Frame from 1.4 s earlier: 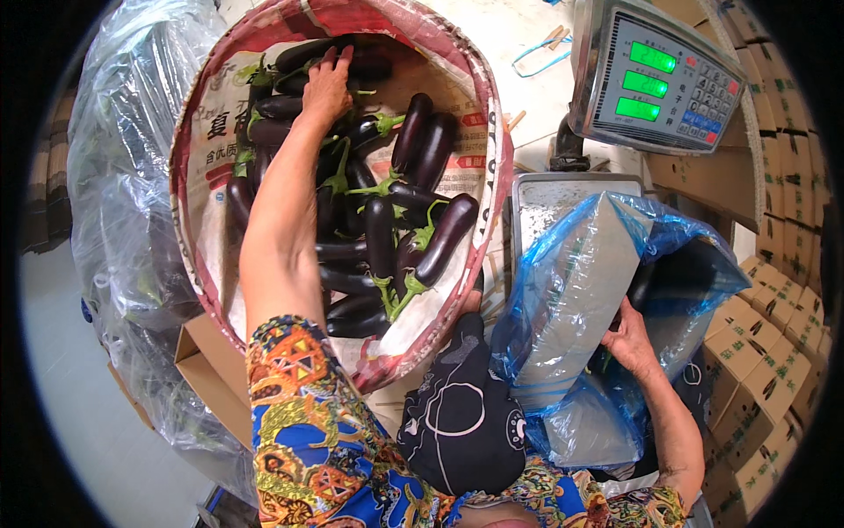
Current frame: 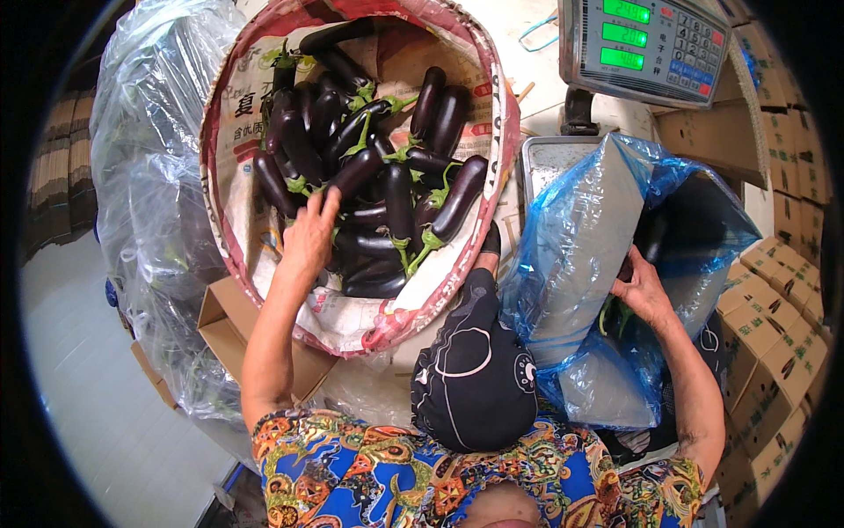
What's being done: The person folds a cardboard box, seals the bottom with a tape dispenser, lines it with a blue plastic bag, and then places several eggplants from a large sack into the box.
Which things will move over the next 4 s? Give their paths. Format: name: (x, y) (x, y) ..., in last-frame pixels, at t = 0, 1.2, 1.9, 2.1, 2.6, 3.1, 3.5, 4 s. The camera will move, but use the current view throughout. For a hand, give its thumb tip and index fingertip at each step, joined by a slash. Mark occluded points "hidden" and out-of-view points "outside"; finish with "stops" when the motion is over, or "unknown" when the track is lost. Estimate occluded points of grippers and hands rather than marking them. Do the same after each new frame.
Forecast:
plump purple eggplant: (353, 174) (599, 379) (616, 297) (613, 308) (615, 307) (621, 307) (630, 316) (630, 316)
long dark eggplant with long stem: (350, 135) (350, 135) (350, 135) (350, 135) (356, 115) (341, 109) (353, 154) (713, 355)
left hand: (324, 223)/(337, 190) (599, 305)/(665, 281) (428, 251)/(430, 235) (372, 233)/(371, 218) (376, 116)/(367, 99) (337, 126)/(308, 106) (285, 172)/(266, 128) (636, 316)/(704, 270)
right hand: (603, 282)/(615, 254) (693, 265)/(660, 247) (623, 262)/(631, 257) (627, 268)/(638, 270) (628, 274)/(644, 277) (625, 274)/(646, 264) (638, 284)/(648, 269) (694, 282)/(691, 268)

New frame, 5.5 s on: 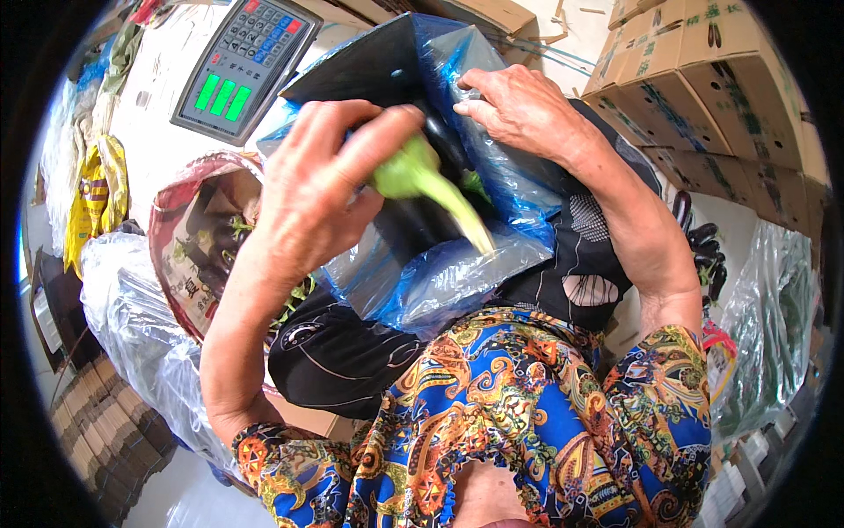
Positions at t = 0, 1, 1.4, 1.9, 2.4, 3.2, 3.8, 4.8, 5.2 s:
long dark eggplant with long stem: (393, 152) (458, 177) (462, 174) (444, 173) stops
glossy purple eggplant: hidden hidden hidden hidden hidden hidden hidden (414, 136) (414, 153)
left hand: (363, 179)/(408, 114) (450, 123)/(407, 111) (470, 159)/(416, 106) (325, 202)/(332, 169) (291, 300)/(293, 294) (308, 261)/(290, 270) (270, 292)/(249, 297) (270, 251)/(274, 229) (319, 310)/(320, 299)
right hand: (463, 105)/(477, 93) (495, 311)/(469, 301) (493, 309)/(468, 302) (468, 198)/(468, 178) (460, 195)/(455, 177) (463, 175)/(463, 163) (456, 173)/(458, 161) (388, 128)/(424, 87) (394, 154)/(383, 118)

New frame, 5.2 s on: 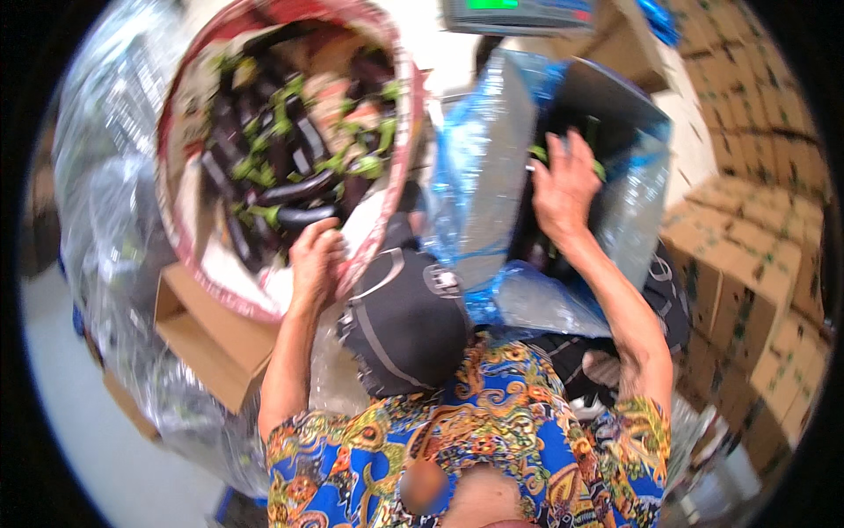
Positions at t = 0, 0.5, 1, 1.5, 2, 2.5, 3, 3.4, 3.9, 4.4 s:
glossy purple eggplant: (559, 185) (574, 170) stops
thick dark eggplant: (307, 215) (315, 218) (283, 188) (253, 107) (557, 145) (539, 155) (533, 151) (541, 150) (558, 158) (565, 165)
left hand: (331, 233)/(335, 222) (291, 235)/(286, 213) (284, 213)/(267, 188) (232, 107)/(260, 94) (591, 164)/(572, 50) (573, 169)/(574, 134) (516, 197)/(538, 177) (523, 196)/(546, 175) (529, 220)/(562, 187) (541, 181)/(570, 148)
right hand: (535, 167)/(557, 138) (593, 189)/(600, 167) (618, 200)/(623, 182) (614, 210)/(618, 192) (564, 215)/(572, 181) (544, 225)/(568, 183) (535, 225)/(554, 177) (544, 216)/(563, 170) (638, 180)/(661, 154) (648, 181)/(672, 158)

